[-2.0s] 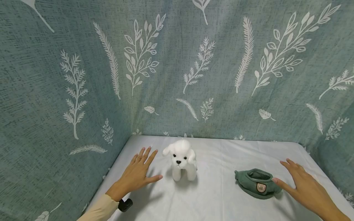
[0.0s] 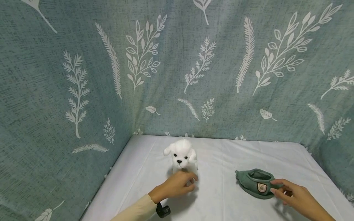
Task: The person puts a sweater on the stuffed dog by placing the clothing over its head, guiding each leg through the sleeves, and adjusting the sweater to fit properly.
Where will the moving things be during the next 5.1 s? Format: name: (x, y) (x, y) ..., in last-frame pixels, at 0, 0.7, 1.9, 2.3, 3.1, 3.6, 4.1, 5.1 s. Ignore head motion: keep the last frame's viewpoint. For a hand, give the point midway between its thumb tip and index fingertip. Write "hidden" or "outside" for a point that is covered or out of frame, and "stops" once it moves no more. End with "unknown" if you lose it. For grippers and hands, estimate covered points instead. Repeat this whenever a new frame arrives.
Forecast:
left hand: (192, 182) (214, 183) (242, 176) (249, 177) (248, 182) (249, 181) (248, 178) (242, 174)
right hand: (265, 185) (265, 184) (263, 178) (263, 180) (260, 180) (261, 182) (260, 180) (256, 177)

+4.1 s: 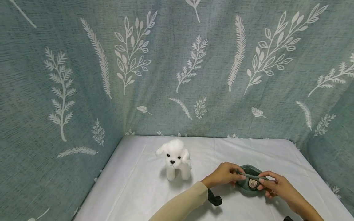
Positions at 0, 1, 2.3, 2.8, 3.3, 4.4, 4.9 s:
small green sweater: (251, 180) (246, 177) (232, 166) (227, 160) (220, 153) (200, 142) (191, 141)
left hand: (240, 176) (235, 173) (222, 163) (217, 157) (210, 151) (190, 138) (182, 136)
right hand: (252, 177) (248, 175) (236, 164) (231, 157) (223, 151) (204, 140) (195, 139)

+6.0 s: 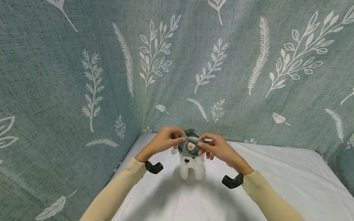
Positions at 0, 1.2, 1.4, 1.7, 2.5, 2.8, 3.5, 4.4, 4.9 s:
white stuffed dog: (191, 161) (191, 161) (191, 161) (191, 161) (191, 161) (191, 161) (193, 154) (195, 156) (196, 153)
small green sweater: (190, 144) (187, 155) (188, 155) (189, 156) (191, 157) (190, 161) (191, 161) stops
left hand: (181, 139) (179, 147) (180, 148) (181, 147) (179, 147) (178, 150) (180, 150) stops
right hand: (193, 143) (184, 144) (187, 143) (190, 144) (193, 148) (193, 150) (195, 150) stops

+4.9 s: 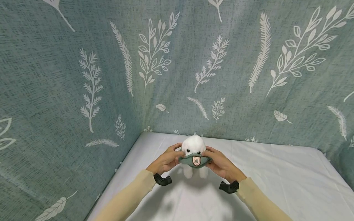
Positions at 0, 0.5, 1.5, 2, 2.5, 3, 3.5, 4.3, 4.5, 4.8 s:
white stuffed dog: (194, 154) (195, 156) (196, 159) (196, 160) (197, 159) (197, 159) (197, 159) (197, 158) (199, 158) (202, 162)
small green sweater: (195, 161) (194, 163) (196, 167) (197, 168) (197, 167) (196, 168) (195, 169) (196, 166) (197, 165) (200, 163)
left hand: (182, 150) (184, 150) (185, 152) (185, 153) (185, 152) (184, 154) (185, 157) (188, 154) (188, 152) (191, 154)

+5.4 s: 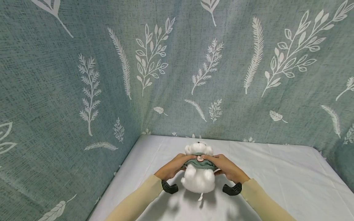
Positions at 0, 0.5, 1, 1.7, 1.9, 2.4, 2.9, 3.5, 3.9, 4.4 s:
white stuffed dog: (199, 170) (199, 175) (199, 177) (197, 176) (197, 176) (199, 179) stops
small green sweater: (200, 162) (199, 164) (200, 163) (199, 162) (200, 162) (203, 160) (204, 161) (208, 165) stops
left hand: (192, 159) (193, 161) (193, 161) (186, 158) (189, 158) (199, 170) (202, 171) (202, 168) stops
right hand: (198, 160) (199, 162) (199, 163) (209, 161) (207, 166) (205, 166) (207, 163) (209, 169) (213, 163) (211, 164)

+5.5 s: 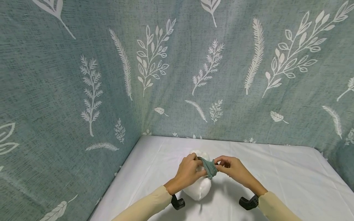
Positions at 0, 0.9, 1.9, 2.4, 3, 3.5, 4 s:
right hand: (209, 164) (210, 172) (213, 169) (211, 170) (213, 171) (212, 170) (216, 173)

